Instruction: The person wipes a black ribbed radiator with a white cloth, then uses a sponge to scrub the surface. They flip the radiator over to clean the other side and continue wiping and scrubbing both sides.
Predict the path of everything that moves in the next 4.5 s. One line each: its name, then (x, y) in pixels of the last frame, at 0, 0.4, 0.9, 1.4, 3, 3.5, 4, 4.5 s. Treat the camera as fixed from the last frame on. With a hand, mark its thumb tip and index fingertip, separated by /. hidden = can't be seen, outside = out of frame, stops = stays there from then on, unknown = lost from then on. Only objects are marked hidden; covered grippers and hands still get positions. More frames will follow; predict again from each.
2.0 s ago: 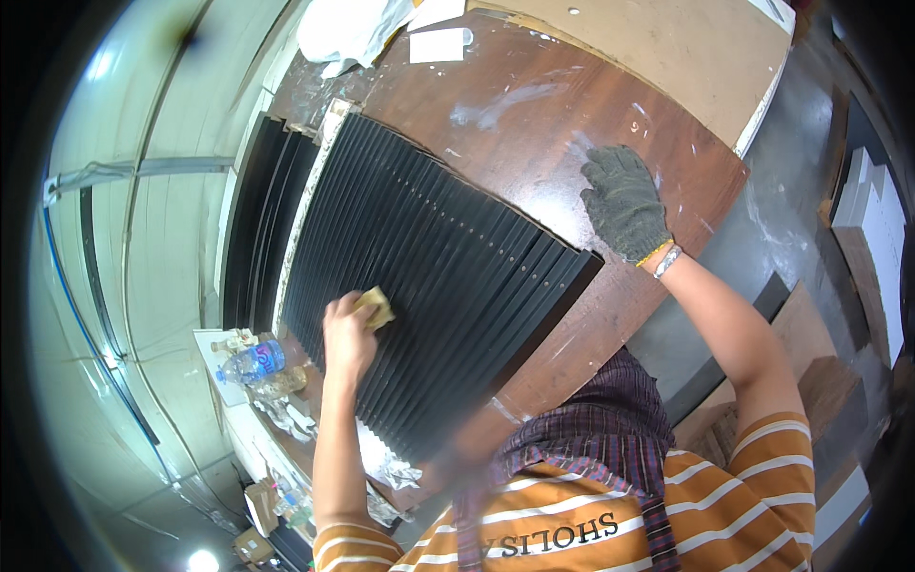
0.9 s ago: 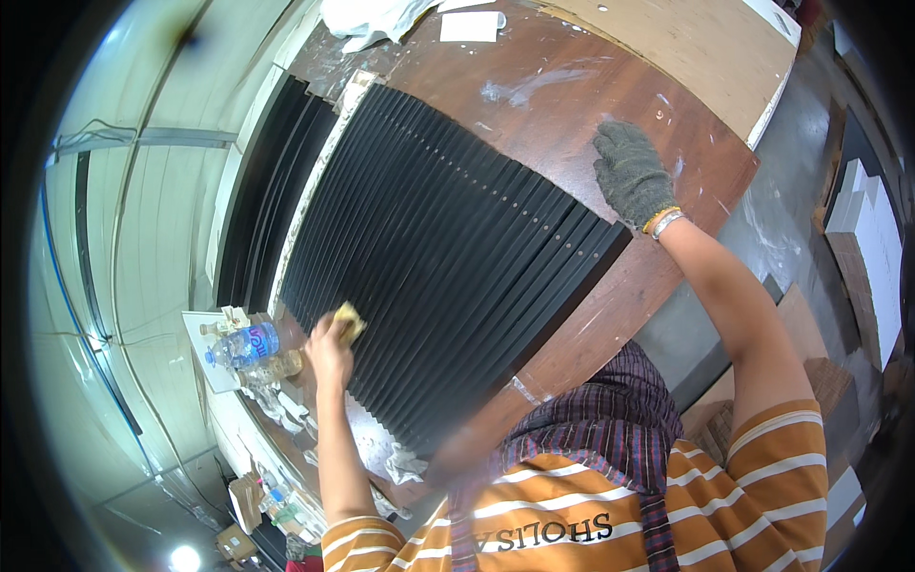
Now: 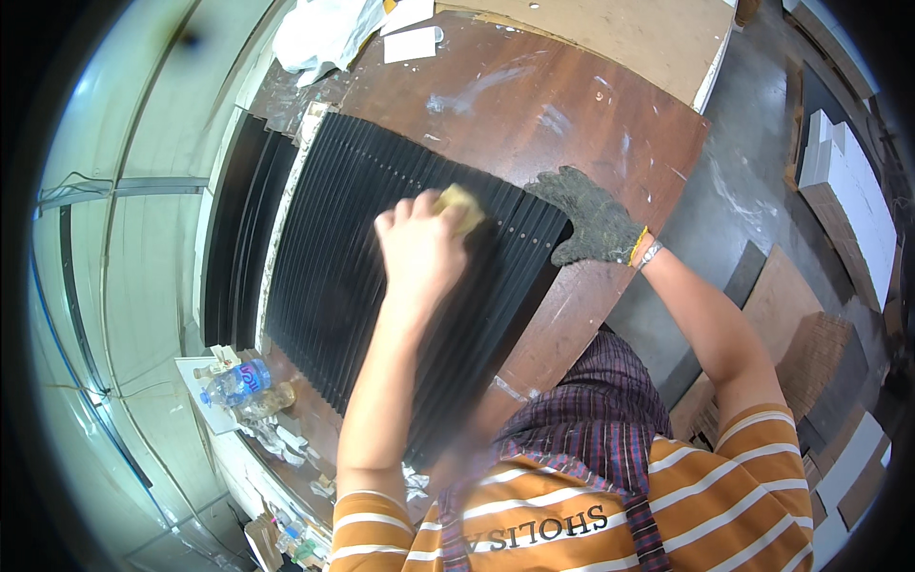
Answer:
yellow sponge: (459, 209) (490, 199) (397, 387) (332, 284) (346, 197) (296, 240) (330, 183) (278, 277)
left hand: (455, 234)/(459, 210) (482, 230)/(488, 205) (394, 414)/(395, 393) (329, 309)/(329, 289) (337, 212)/(344, 193) (289, 262)/(293, 242) (320, 197)/(327, 181) (276, 289)/(278, 274)
right hand: (557, 257)/(534, 187) (557, 254)/(533, 179) (564, 232)/(542, 178) (548, 157)/(536, 133) (547, 164)/(535, 139) stops

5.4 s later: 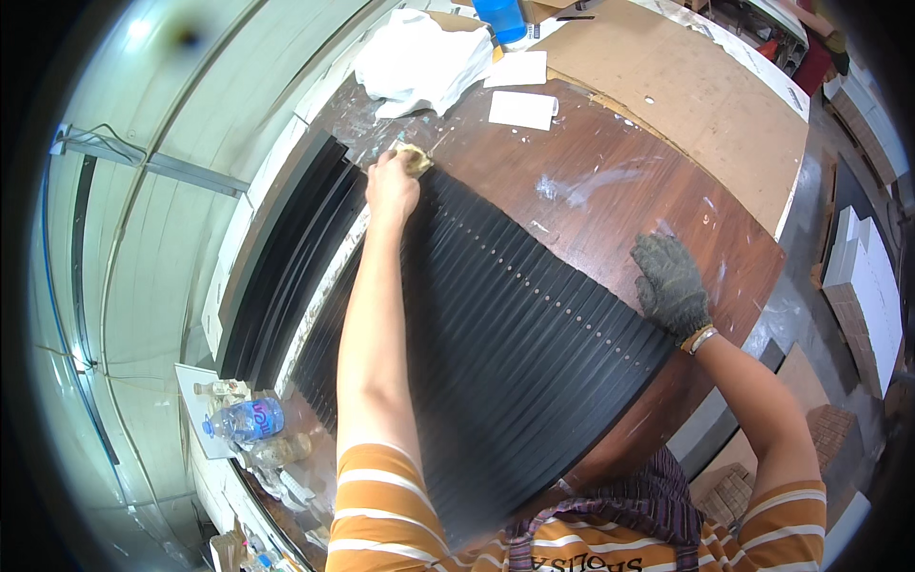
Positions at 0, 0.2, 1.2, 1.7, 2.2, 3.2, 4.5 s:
yellow sponge: (412, 159) (408, 179) (362, 251) (287, 391) (315, 364) (374, 293) (395, 341)
left hand: (402, 176)/(412, 155) (393, 195)/(404, 174) (353, 273)/(359, 249) (287, 391)/(286, 380) (310, 377)/(312, 358) (360, 316)/(368, 294) (382, 367)/(392, 345)
right hand: (643, 282)/(638, 252) (643, 283)/(638, 253) (654, 273)/(644, 244) (656, 265)/(646, 240) (658, 263)/(648, 237) (660, 261)/(649, 235) (660, 254)/(649, 227)

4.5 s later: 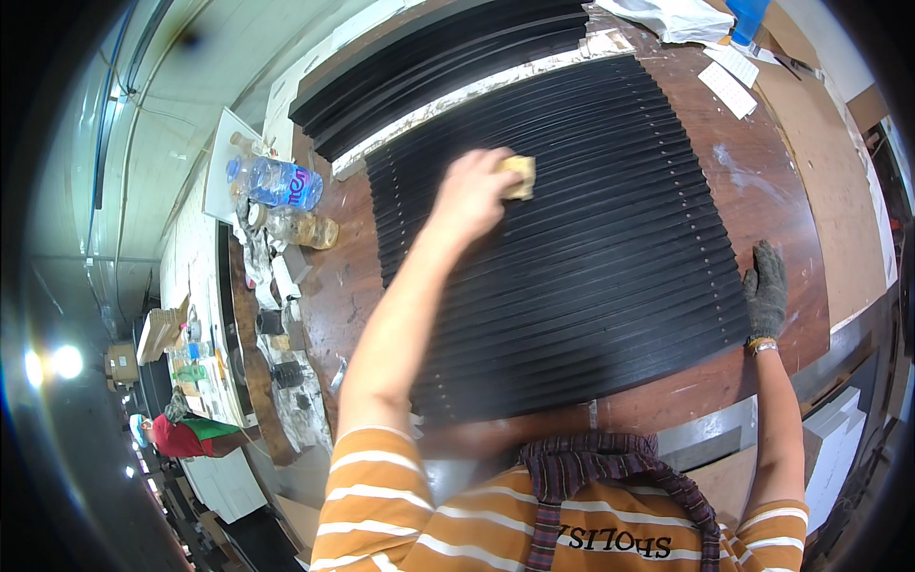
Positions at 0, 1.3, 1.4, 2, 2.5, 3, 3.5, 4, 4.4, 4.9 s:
yellow sponge: (518, 177) (377, 239) (339, 263) (389, 255) (634, 218) (399, 276) (425, 260) (418, 256) (332, 299) (368, 236)
left hand: (486, 193)/(511, 179) (365, 256)/(379, 236) (336, 276)/(347, 255) (377, 267)/(393, 253) (604, 234)/(627, 223) (390, 301)/(406, 284) (408, 288)/(428, 269) (406, 289)/(426, 271) (334, 321)/(349, 300) (355, 259)/(374, 238)

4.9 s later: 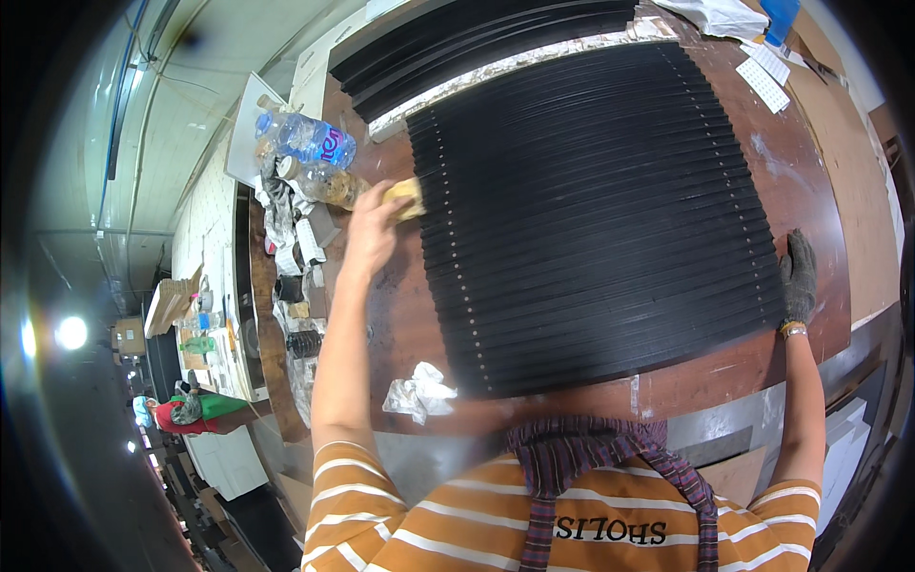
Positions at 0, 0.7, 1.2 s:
yellow sponge: (406, 197) (392, 157) (405, 124)
left hand: (390, 221)/(411, 200) (385, 173)/(401, 154) (391, 138)/(407, 123)

